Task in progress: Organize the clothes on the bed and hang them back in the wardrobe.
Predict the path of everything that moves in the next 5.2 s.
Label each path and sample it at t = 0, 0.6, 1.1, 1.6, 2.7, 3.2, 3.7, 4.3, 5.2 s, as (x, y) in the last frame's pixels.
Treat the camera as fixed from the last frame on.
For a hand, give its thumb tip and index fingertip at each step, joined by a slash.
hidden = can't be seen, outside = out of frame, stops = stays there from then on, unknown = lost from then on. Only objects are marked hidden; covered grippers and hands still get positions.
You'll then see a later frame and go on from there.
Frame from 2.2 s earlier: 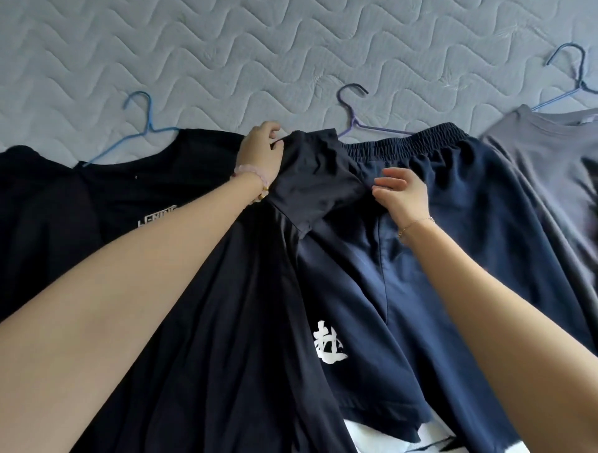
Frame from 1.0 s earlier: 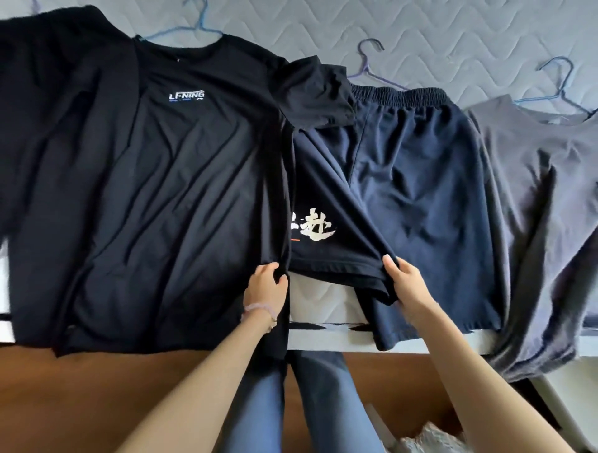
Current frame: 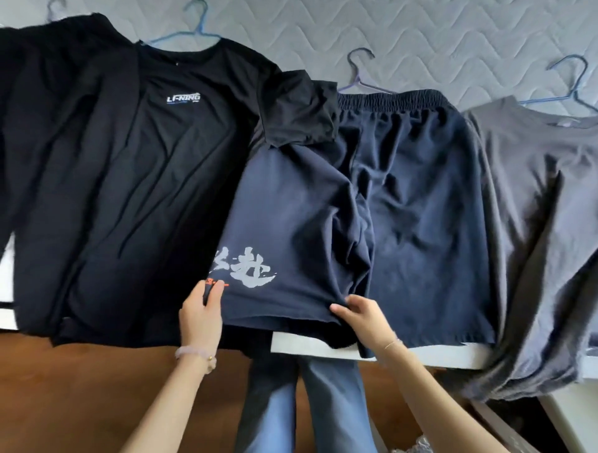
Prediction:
navy shorts on hanger: (364, 215) (353, 220) (355, 220) (357, 217) (349, 218) stops
grey cat-print T-shirt on hanger: (542, 234) (542, 234) (542, 234) (542, 234) (542, 234) (534, 232) (547, 232) (550, 235) (553, 247)
left hand: (224, 281)/(223, 302) (212, 297)/(213, 297) (289, 322)/(286, 323) (294, 328)/(286, 329) (508, 323)/(516, 316) (503, 290)/(476, 284) (497, 290)/(505, 299) (548, 289)/(540, 289) (515, 385)/(493, 367)
right hand: (332, 305)/(349, 316) (378, 332)/(380, 325) (466, 316)/(470, 333) (486, 319)/(482, 335) outside (578, 308)/(566, 308) outside outside outside

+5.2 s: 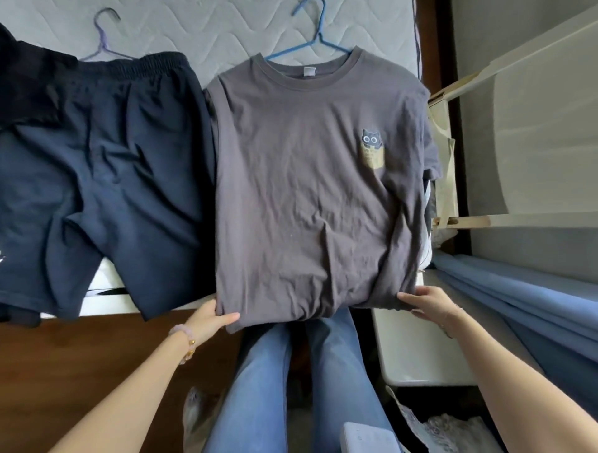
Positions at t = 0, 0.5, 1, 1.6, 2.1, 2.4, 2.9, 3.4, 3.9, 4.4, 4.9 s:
navy shorts on hanger: (103, 187) (103, 187) (103, 187) (103, 187) (103, 187) (103, 187) (103, 187) (103, 187) (95, 162) (69, 124) (69, 124)
grey cat-print T-shirt on hanger: (313, 187) (319, 191) (317, 184) (319, 180) (321, 182) (320, 186) (316, 185) (329, 179) (339, 182) (333, 183) (303, 154)
left hand: (238, 314)/(235, 302) (207, 301)/(198, 310) (231, 217)/(228, 217) (234, 184)/(230, 188) (229, 174)/(225, 177) (229, 168)/(222, 174) (226, 165)/(223, 169) (256, 185)/(255, 174) (225, 164)/(213, 148) (227, 152)/(219, 132) (224, 59)/(215, 67)
right hand: (400, 294)/(399, 297) (458, 287)/(455, 290) (433, 222)/(426, 220) (428, 153)/(429, 157) (515, 100)/(519, 96) (464, 119)/(466, 110) (344, 145)/(343, 136) (232, 129)/(249, 126) (271, 137)/(269, 138) (286, 139)/(283, 138) (269, 127)/(267, 123)

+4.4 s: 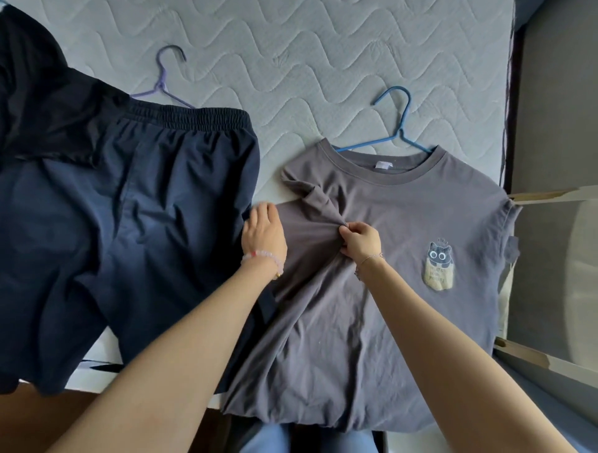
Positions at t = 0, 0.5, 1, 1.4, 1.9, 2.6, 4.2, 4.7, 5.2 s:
grey cat-print T-shirt on hanger: (383, 290) (379, 296) (365, 287) (362, 293) (361, 286) (210, 214) stops
left hand: (272, 231)/(268, 205) (316, 181)/(300, 185) (179, 212)/(182, 202) (297, 156)/(294, 146) (303, 159)/(296, 149) (233, 289)/(241, 277) outside unknown
right hand: (341, 228)/(339, 230) (330, 223)/(328, 217) (329, 239)/(324, 225) (383, 220)/(374, 205) (405, 235)/(403, 207) (393, 304)/(382, 290) outside outside outside

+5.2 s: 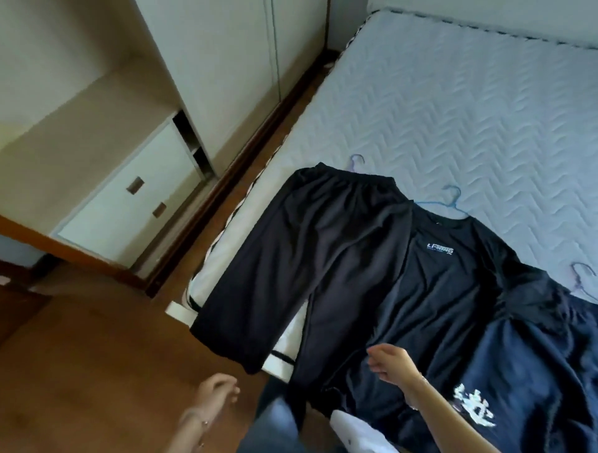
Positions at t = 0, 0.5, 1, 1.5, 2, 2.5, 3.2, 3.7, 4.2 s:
navy shorts on hanger: (537, 374) (537, 374) (537, 374) (537, 374) (537, 374) (537, 374) (537, 374) (568, 390) (570, 396)
black trousers on hanger: (318, 262) (318, 262) (325, 262) (320, 263) (328, 284) (363, 312) (417, 318) (410, 309) (401, 306)
left hand: (231, 383)/(237, 383) (286, 205)/(290, 205) (309, 173)/(302, 170) (316, 187)/(314, 183) (357, 204)/(361, 203) (435, 227)/(442, 223) (554, 291)/(545, 287) (539, 310)/(530, 308) (523, 312)/(521, 306)
right hand: (373, 356)/(367, 358) (371, 296)/(363, 294) (401, 278)/(396, 272) (406, 294)/(402, 286) (425, 326)/(416, 318) (518, 366)/(505, 353) outside outside outside

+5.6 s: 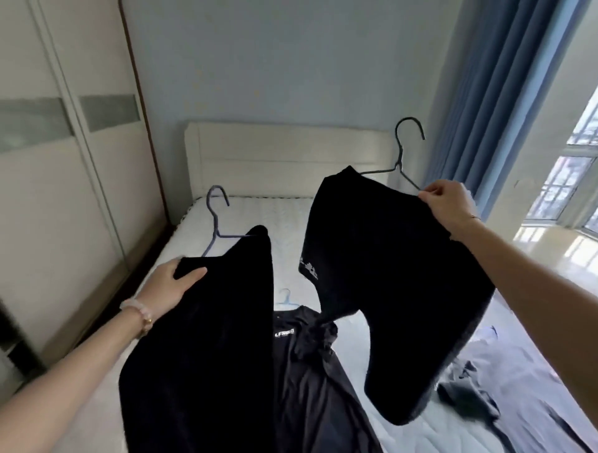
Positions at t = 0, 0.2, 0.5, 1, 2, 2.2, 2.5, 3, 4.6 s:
navy shorts on hanger: (392, 276) (390, 302) (347, 334) (110, 401) outside outside outside outside outside
black trousers on hanger: (206, 355) (173, 369) (80, 434) hidden hidden outside outside outside outside
left hand: (208, 267)/(207, 269) (171, 267)/(165, 267) outside/(2, 323) unknown
right hand: (417, 192)/(416, 193) (396, 190)/(392, 193) (317, 242)/(319, 248) (63, 301)/(67, 311) outside outside outside outside outside

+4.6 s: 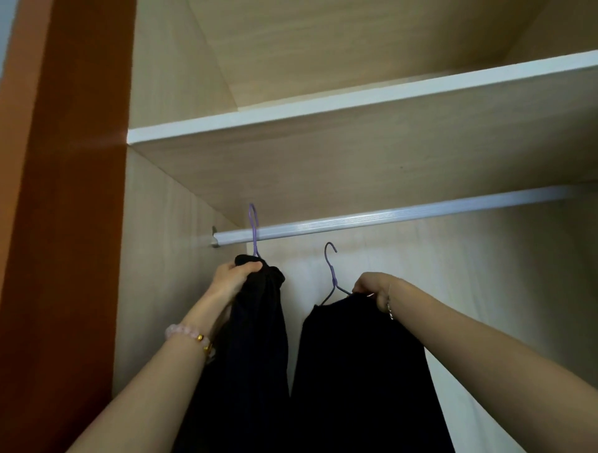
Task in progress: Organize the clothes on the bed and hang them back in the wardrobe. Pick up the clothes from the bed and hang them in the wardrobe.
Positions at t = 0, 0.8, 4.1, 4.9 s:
navy shorts on hanger: (364, 383) (345, 382) hidden hidden
black trousers on hanger: (248, 364) (245, 391) hidden hidden
left hand: (263, 263)/(256, 267) (266, 296)/(255, 303) unknown
right hand: (356, 297)/(357, 298) (311, 273)/(310, 279) unknown

